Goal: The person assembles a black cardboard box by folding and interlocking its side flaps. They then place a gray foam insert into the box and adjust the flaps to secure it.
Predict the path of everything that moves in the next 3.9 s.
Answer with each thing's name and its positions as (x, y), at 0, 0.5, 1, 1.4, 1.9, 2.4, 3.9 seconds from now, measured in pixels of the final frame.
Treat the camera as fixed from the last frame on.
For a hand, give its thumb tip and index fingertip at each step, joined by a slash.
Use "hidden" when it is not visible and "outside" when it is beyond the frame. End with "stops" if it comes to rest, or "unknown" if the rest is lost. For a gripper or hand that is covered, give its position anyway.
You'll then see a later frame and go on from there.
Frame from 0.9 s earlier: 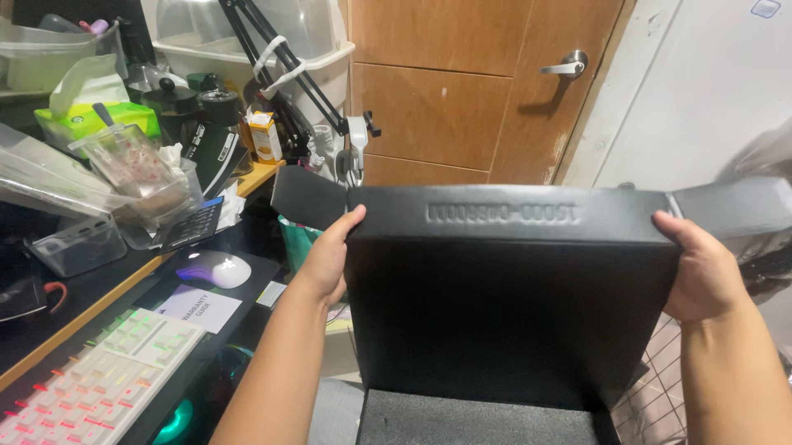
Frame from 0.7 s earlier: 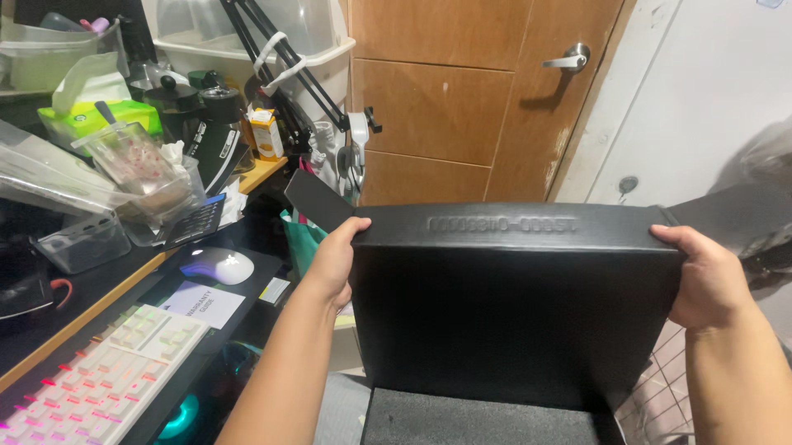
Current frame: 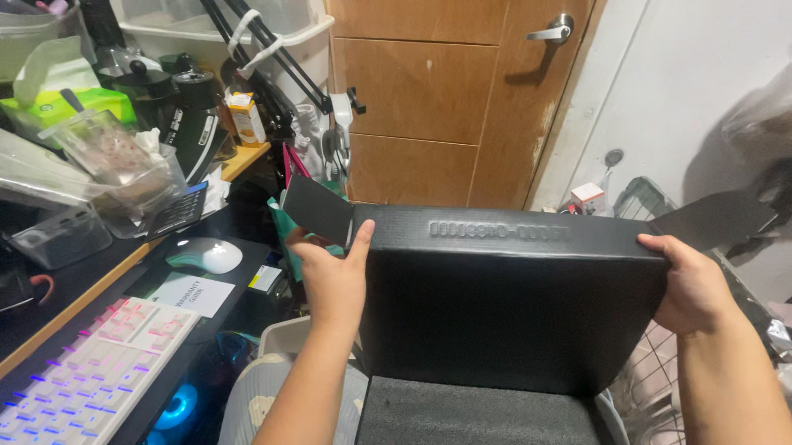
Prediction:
left hand: (368, 228)/(312, 227) (473, 299)/(440, 213) (472, 304)/(427, 262) (423, 270)/(360, 246) (393, 249)/(396, 248) (403, 255)/(405, 252) (393, 255)/(396, 224)
right hand: (652, 237)/(620, 244) (644, 243)/(609, 252) (650, 249)/(619, 253) (673, 254)/(639, 248) (666, 255)/(682, 299) (403, 283)/(398, 220) (647, 242)/(641, 253)

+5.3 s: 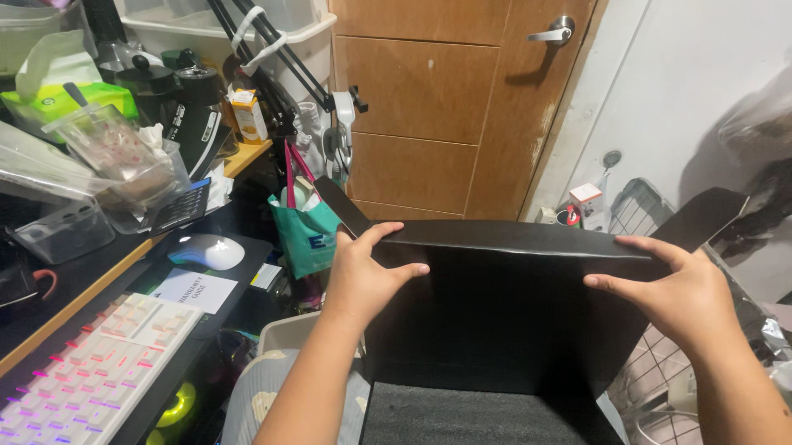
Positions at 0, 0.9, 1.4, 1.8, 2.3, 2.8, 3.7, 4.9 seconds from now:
black cardboard box: (501, 324) (506, 338) (523, 331) (554, 337) (523, 348) (513, 347) (525, 336) (516, 348)
left hand: (424, 270)/(396, 222) (456, 290)/(420, 229) (448, 288)/(413, 201) (549, 322)/(489, 227) (571, 266)/(522, 281) (586, 266)/(540, 260) (401, 244)/(342, 236) (415, 294)/(424, 253)
right hand: (590, 286)/(623, 247) (601, 288)/(629, 276) (620, 301)/(655, 262) (638, 325)/(684, 278) (617, 345)/(656, 295) (613, 335)/(651, 289) (650, 316)/(678, 290) (643, 311)/(652, 291)

